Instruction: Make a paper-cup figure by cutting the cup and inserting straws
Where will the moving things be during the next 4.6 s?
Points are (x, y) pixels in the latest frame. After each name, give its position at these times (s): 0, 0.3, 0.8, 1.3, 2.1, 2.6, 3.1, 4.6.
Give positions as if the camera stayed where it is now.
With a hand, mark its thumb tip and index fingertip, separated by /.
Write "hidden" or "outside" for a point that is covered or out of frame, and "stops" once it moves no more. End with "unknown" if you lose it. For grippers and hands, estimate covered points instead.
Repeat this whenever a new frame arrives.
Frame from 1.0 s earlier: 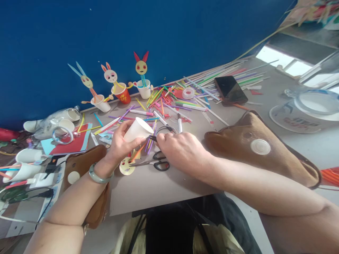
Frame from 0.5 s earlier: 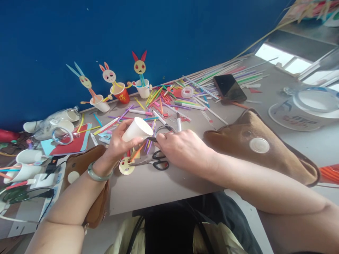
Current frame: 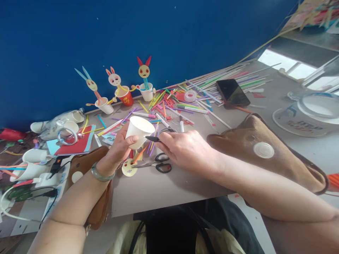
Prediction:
small dark metal scissors: (160, 139) (159, 137) (159, 137) (160, 136) (159, 134) (158, 134) stops
right hand: (157, 142)/(162, 142) (154, 139)/(161, 146) (154, 138)/(164, 147) (156, 137)/(162, 142) (155, 136)/(158, 135) (154, 136)/(159, 141) (150, 133)/(163, 143) (151, 134)/(166, 142)

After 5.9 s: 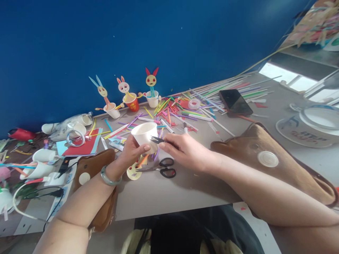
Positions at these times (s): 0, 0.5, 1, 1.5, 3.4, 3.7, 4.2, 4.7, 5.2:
white paper cup: (146, 137) (148, 139) (149, 141) hidden (153, 145) stops
right hand: (160, 143)/(168, 150) (162, 144)/(168, 148) (161, 143)/(168, 151) (161, 143)/(171, 151) (162, 144)/(166, 141) (159, 141)/(165, 141) (158, 141)/(166, 145) (159, 141)/(167, 146) (160, 136)/(171, 145)

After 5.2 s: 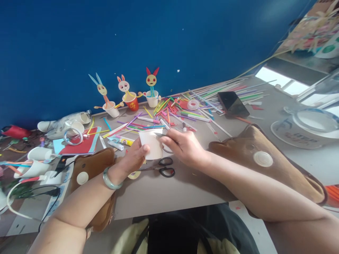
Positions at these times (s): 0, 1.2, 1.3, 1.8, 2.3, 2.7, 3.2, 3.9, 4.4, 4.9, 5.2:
white paper cup: (151, 144) (153, 135) (153, 135) (154, 136) (152, 141) (151, 145) (155, 151) (158, 156) stops
small dark metal scissors: (164, 137) (166, 137) (166, 136) (167, 137) (166, 139) (163, 141) (165, 145) (164, 149) (161, 149) stops
left hand: (150, 144)/(158, 142) (150, 142)/(145, 135) (150, 142)/(147, 141) (151, 143)/(149, 146) (149, 143)/(151, 143) (148, 143)/(151, 139) (155, 149)/(156, 149) (158, 156)/(156, 156) (158, 157)/(155, 157) (158, 156)/(155, 157) (159, 155)/(153, 158)
right hand: (161, 136)/(172, 145) (152, 147)/(156, 131) (153, 147)/(156, 130) (154, 146)/(155, 131) (154, 147)/(154, 140) (157, 135)/(160, 141) (160, 151)/(163, 147) (158, 155)/(169, 153) (158, 155)/(165, 154) (158, 154)/(166, 155) (158, 154)/(168, 155)

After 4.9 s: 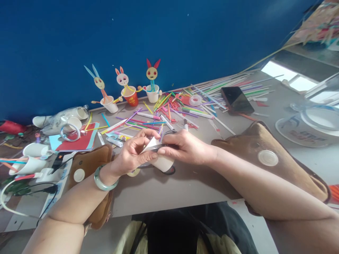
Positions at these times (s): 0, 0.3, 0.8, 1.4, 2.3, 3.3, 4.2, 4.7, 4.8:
white paper cup: (158, 155) (158, 155) (157, 148) (154, 137) (150, 132) (129, 124) (133, 127) (143, 137) (142, 137)
small dark metal scissors: (162, 147) (162, 147) (165, 133) (168, 137) (168, 134) (160, 151) stops
long white straw: hidden hidden hidden hidden hidden hidden (189, 106) (199, 148) (200, 151)
left hand: (159, 154)/(155, 155) (159, 154)/(153, 156) (157, 150)/(153, 150) (152, 141)/(150, 143) (152, 143)/(141, 117) (135, 122)/(130, 112) (138, 129)/(140, 120) (149, 140)/(153, 129) (150, 139)/(155, 131)
right hand: (159, 152)/(167, 153) (158, 153)/(169, 153) (163, 134)/(172, 144) (155, 147)/(159, 131) (155, 143)/(160, 128) (167, 129)/(170, 132) (170, 125)/(172, 128) (168, 140)/(166, 139) (169, 140)/(167, 140)

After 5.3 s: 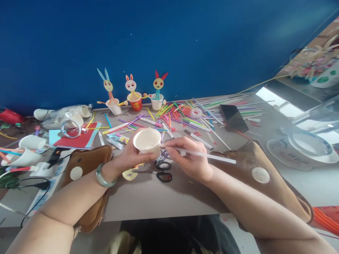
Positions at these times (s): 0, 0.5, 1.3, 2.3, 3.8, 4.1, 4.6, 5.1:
white paper cup: (148, 143) (139, 133) (144, 135) (145, 136) (140, 131) (146, 136) (158, 138) (161, 145)
long white straw: (198, 154) (177, 131) (158, 136) (159, 136) (154, 132) (161, 137) (174, 132) (164, 129)
left hand: (158, 155)/(152, 131) (150, 141)/(136, 122) (153, 145)/(141, 122) (153, 143)/(143, 122) (149, 141)/(139, 123) (156, 148)/(149, 132) (159, 158)/(159, 140) (161, 160)/(151, 137)
right hand: (167, 147)/(166, 147) (180, 125)/(184, 131) (169, 133)/(173, 139) (169, 133)/(173, 139) (173, 131)/(174, 132) (154, 153)/(156, 140) (162, 152)/(159, 135) (169, 151)/(156, 139)

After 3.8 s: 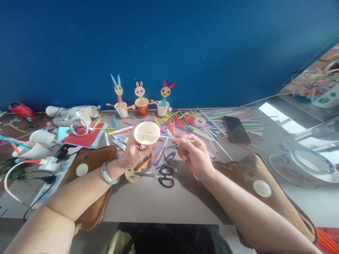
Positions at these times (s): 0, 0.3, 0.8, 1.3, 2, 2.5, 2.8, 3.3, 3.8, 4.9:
white paper cup: (147, 135) (152, 140) (164, 143) (167, 149) (160, 147) (157, 143) (151, 135) (149, 133) stops
small dark metal scissors: (167, 160) (167, 160) (167, 160) (167, 160) (167, 160) (167, 160) (167, 160) (167, 160) (167, 159) (167, 151)
long white straw: (161, 137) (167, 142) (180, 138) (171, 134) (155, 133) (152, 132) (140, 127) (140, 125) (140, 123) (139, 121)
left hand: (155, 145)/(146, 127) (161, 152)/(155, 136) (164, 162)/(164, 145) (166, 164)/(158, 141) (165, 162)/(156, 130) (162, 156)/(156, 133) (156, 142)/(148, 128) (153, 138)/(146, 131) (156, 144)/(145, 122) (154, 143)/(150, 130)
right hand: (179, 137)/(179, 139) (160, 157)/(162, 144) (168, 156)/(165, 140) (174, 156)/(162, 143) (165, 159)/(165, 146) (164, 155)/(164, 143) (164, 152)/(167, 153) (165, 178)/(166, 177) (176, 156)/(176, 159) (164, 153)/(169, 150)

